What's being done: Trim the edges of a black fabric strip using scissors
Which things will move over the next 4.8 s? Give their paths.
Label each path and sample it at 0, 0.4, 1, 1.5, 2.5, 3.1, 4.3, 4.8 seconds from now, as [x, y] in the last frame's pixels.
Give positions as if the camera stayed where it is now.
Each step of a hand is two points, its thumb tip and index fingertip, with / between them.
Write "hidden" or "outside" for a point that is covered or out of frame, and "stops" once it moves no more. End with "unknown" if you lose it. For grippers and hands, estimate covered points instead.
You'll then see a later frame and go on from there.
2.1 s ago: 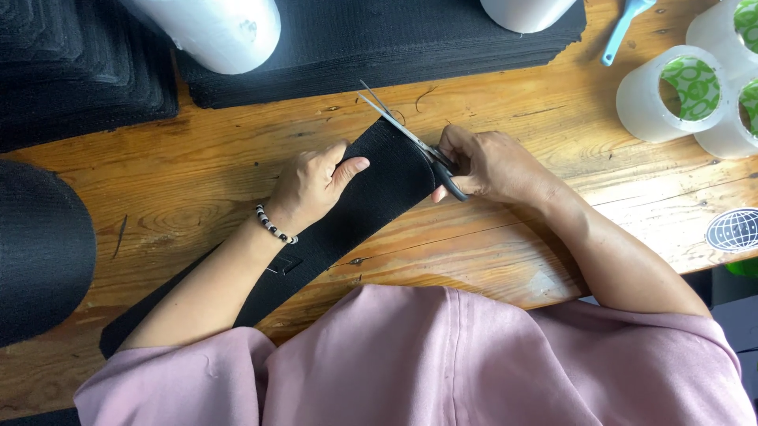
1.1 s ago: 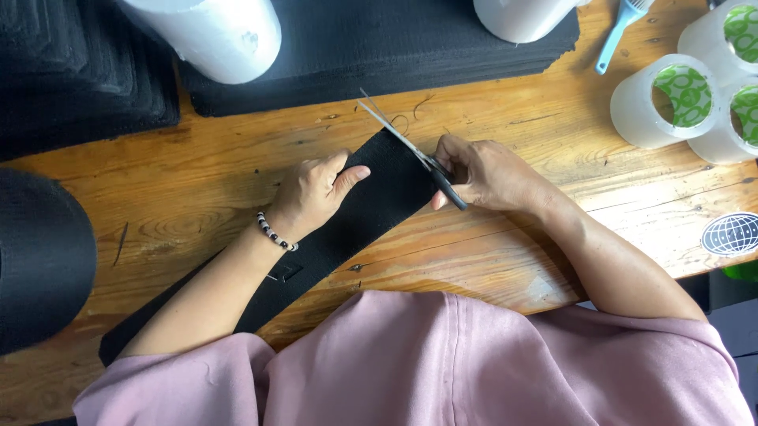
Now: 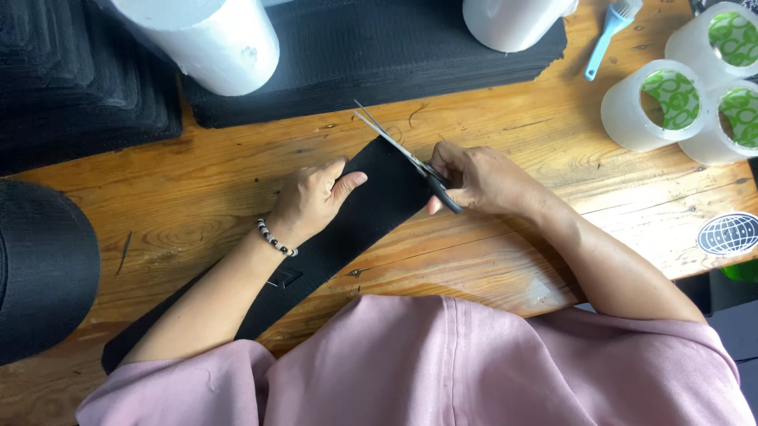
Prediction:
black-handled scissors: [418, 163] [417, 162] [420, 162] [446, 122] [425, 143] [446, 124] [425, 143] [426, 142]
left hand: [360, 177]/[346, 173] [360, 175]/[348, 171] [360, 174]/[347, 174] [360, 173]/[338, 187] [360, 171]/[330, 193] [364, 175]/[337, 179] stops
right hand: [423, 214]/[443, 178] [424, 211]/[443, 179] [426, 207]/[446, 179] [440, 166]/[445, 144] [416, 189]/[428, 162] [424, 181]/[433, 144] [412, 188]/[423, 157] [419, 187]/[429, 159]

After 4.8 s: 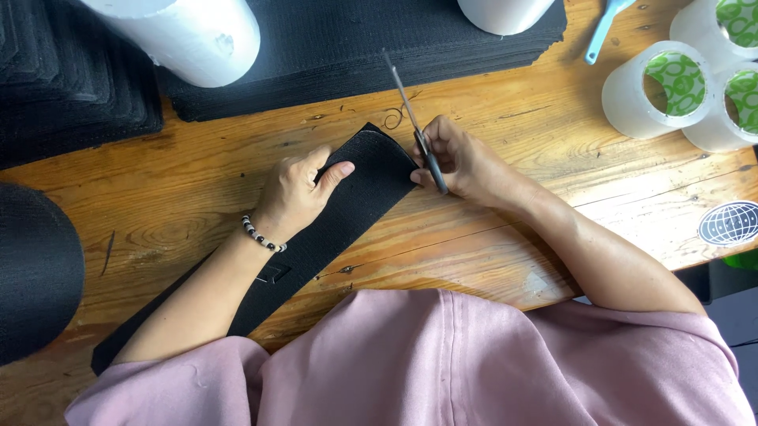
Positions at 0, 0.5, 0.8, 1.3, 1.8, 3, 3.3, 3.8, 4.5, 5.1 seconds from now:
black-handled scissors: [418, 133] [430, 122] [433, 122] [420, 127] [442, 108] [418, 155] stops
left hand: [350, 163]/[323, 178] [349, 162]/[328, 175] [346, 162]/[333, 171] [345, 164]/[332, 172] [340, 160]/[322, 174] [317, 137]/[308, 143] [315, 140]/[309, 141] [316, 141]/[308, 144] stops
right hand: [412, 179]/[422, 150] [416, 175]/[425, 148] [431, 162]/[437, 143] [412, 173]/[421, 146] [429, 157]/[436, 137] [414, 200]/[438, 172] [421, 205]/[442, 177] stops

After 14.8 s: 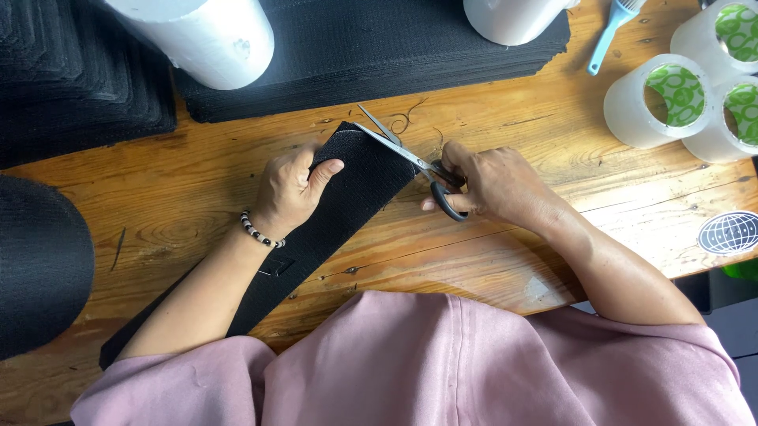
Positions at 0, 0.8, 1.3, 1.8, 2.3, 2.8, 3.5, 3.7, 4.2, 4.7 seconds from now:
left hand: [340, 158]/[326, 156] [341, 159]/[328, 158] [344, 161]/[332, 159] [344, 162]/[331, 157] [344, 165]/[334, 163] [345, 164]/[335, 162] [348, 167]/[335, 162] [348, 165]/[337, 161] [348, 165]/[336, 163] [352, 172]/[341, 163]

